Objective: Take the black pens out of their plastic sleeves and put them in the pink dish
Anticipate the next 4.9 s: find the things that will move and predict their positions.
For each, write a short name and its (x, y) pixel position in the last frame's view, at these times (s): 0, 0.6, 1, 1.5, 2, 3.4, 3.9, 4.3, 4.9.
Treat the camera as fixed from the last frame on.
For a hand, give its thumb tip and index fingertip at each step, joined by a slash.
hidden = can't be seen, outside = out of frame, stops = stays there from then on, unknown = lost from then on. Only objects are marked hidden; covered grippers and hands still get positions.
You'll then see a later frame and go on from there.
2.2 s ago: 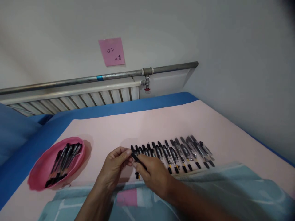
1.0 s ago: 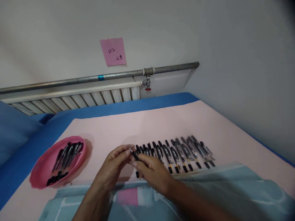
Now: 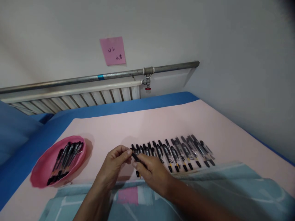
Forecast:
black gel pen: (139, 161) (138, 162) (144, 176) (137, 158) (137, 159) (131, 162) (133, 160) (133, 156) (136, 158)
clear pen cap with black clip: hidden hidden hidden hidden hidden (114, 141) (116, 141) (121, 142) (128, 146)
left hand: (132, 150)/(131, 155) (132, 151)/(133, 154) (130, 150)/(134, 151) (125, 144)/(126, 147) (127, 146)/(127, 147) (116, 142)/(115, 141) (118, 143)/(118, 140) (126, 144)/(124, 144) (134, 147)/(130, 152)
right hand: (134, 162)/(137, 169) (134, 164)/(136, 170) (134, 159)/(131, 170) (137, 159)/(138, 163) (136, 160)/(137, 166) (134, 166)/(136, 172) (134, 164)/(135, 170) (136, 160)/(137, 169) (137, 159)/(139, 170)

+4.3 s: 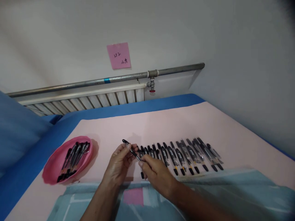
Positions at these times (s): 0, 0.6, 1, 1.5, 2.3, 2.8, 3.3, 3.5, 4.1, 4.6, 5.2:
black gel pen: (138, 157) (141, 159) (134, 151) hidden hidden hidden hidden hidden hidden hidden hidden
black gel pen: (140, 158) (140, 158) (140, 158) (140, 158) (136, 161) (134, 162) (131, 154) (132, 152) hidden hidden (125, 148)
thin black ink refill: hidden hidden hidden hidden hidden (141, 167) (141, 167) (141, 167) (141, 165) (134, 167) (130, 154)
clear pen cap with black clip: (127, 143) (133, 147) (125, 141) hidden hidden hidden hidden hidden hidden hidden hidden
left hand: (131, 145)/(129, 145) (139, 149)/(135, 153) (128, 142)/(129, 145) unknown
right hand: (141, 161)/(143, 170) (142, 160)/(144, 171) (139, 157)/(138, 165) (138, 164)/(137, 169) (152, 149)/(150, 151) (150, 151)/(149, 154) (149, 155)/(146, 158) stops

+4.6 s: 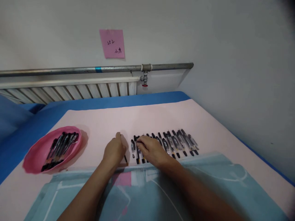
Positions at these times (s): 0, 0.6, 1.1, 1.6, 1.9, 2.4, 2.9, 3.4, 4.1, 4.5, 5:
black gel pen: hidden (116, 137) (123, 139) (134, 147) (134, 147) (133, 148) (125, 144) (129, 153) (120, 149) (124, 151) (132, 152)
thin black ink refill: (124, 153) (122, 141) (138, 141) (154, 129) (153, 129) (153, 129) (131, 135) hidden hidden hidden hidden
small silver pen tip: (134, 156) (134, 156) (134, 156) (134, 156) (134, 156) (134, 156) (134, 156) (133, 151) (132, 143) (134, 142) (141, 137)
left hand: (120, 145)/(119, 134) (120, 142)/(118, 133) (131, 137)/(131, 133) (140, 147)/(142, 150) (140, 148)/(142, 150) (139, 148)/(141, 152) (133, 143)/(133, 146) (135, 151)/(131, 156) (130, 139)/(128, 143) (133, 139)/(132, 145) (138, 142)/(138, 154)
right hand: (139, 143)/(137, 146) (138, 143)/(137, 146) (136, 142)/(138, 147) (154, 126)/(153, 131) (154, 126)/(152, 132) (152, 128)/(150, 134) (145, 134)/(143, 136) (144, 136)/(142, 139) (135, 146)/(132, 141) (135, 144)/(133, 140) (142, 134)/(142, 132)

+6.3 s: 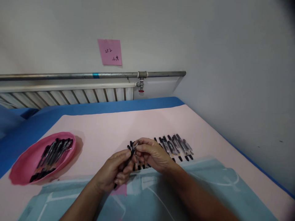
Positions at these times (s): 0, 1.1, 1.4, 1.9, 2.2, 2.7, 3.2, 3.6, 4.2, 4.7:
black gel pen: (126, 165) (124, 167) (124, 168) (123, 167) (123, 167) (123, 168) (122, 168) (122, 167) (123, 168) (124, 151)
small silver pen tip: (136, 144) (136, 144) (135, 147) (133, 148) (133, 148) (133, 146) (133, 146) (132, 145) (131, 144) (129, 143)
left hand: (130, 151)/(133, 160) (130, 151)/(133, 159) (130, 151)/(133, 161) (130, 150)/(133, 159) (130, 150)/(133, 161) (130, 150)/(133, 161) (129, 149)/(132, 159) (129, 149)/(133, 158) (131, 150)/(133, 159) (129, 149)/(128, 157)
right hand: (136, 147)/(135, 146) (136, 147)/(136, 145) (136, 150)/(134, 148) (134, 147)/(132, 146) (133, 146)/(132, 149) (133, 148)/(133, 150) (131, 148)/(129, 148) (132, 147)/(132, 149) (133, 146)/(130, 147) (136, 140)/(133, 140)

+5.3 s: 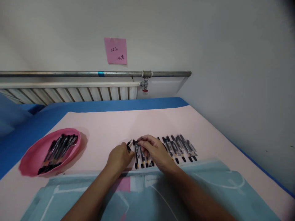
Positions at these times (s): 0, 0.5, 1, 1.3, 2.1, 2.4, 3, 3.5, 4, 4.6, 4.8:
black gel pen: (127, 148) (125, 149) (133, 151) (134, 152) (128, 155) (129, 155) (45, 140) hidden hidden hidden hidden
black gel pen: (135, 154) (135, 154) (135, 154) (135, 154) (135, 154) (135, 154) (135, 154) (135, 154) (134, 154) (125, 149) (125, 146)
clear pen cap with black clip: hidden (133, 149) (144, 138) (144, 139) (135, 150) (134, 150) (48, 132) hidden hidden hidden hidden
left hand: (130, 150)/(126, 149) (131, 149)/(129, 153) (135, 149)/(136, 159) (135, 149)/(137, 157) (136, 155)/(136, 157) (137, 155)/(137, 156) (46, 140)/(50, 137) (55, 141)/(55, 139) (133, 153)/(132, 154) (125, 149)/(125, 151) (125, 148)/(125, 150)
right hand: (141, 141)/(138, 141) (134, 148)/(131, 146) (149, 132)/(146, 133) (148, 133)/(145, 134) (137, 144)/(136, 148) (135, 145)/(134, 148) (131, 149)/(129, 147) (134, 147)/(132, 147) (145, 138)/(142, 138) (142, 148)/(138, 149) (142, 151)/(136, 150)

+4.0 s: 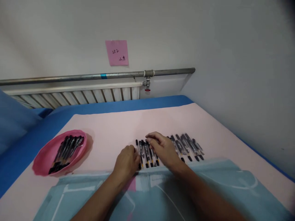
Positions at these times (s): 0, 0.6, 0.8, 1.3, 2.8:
black gel pen: (138, 154) (130, 149) (130, 146) (135, 150) (139, 150)
thin black ink refill: (141, 154) (141, 154) (141, 154) (135, 152) (160, 131)
left hand: (138, 153)/(137, 153) (130, 149)/(129, 151) (130, 148)/(129, 150) (136, 156)/(133, 156) (140, 149)/(143, 155)
right hand: (149, 138)/(146, 137) (147, 148)/(142, 148) (147, 151)/(141, 150) (146, 147)/(142, 146) (162, 127)/(160, 131)

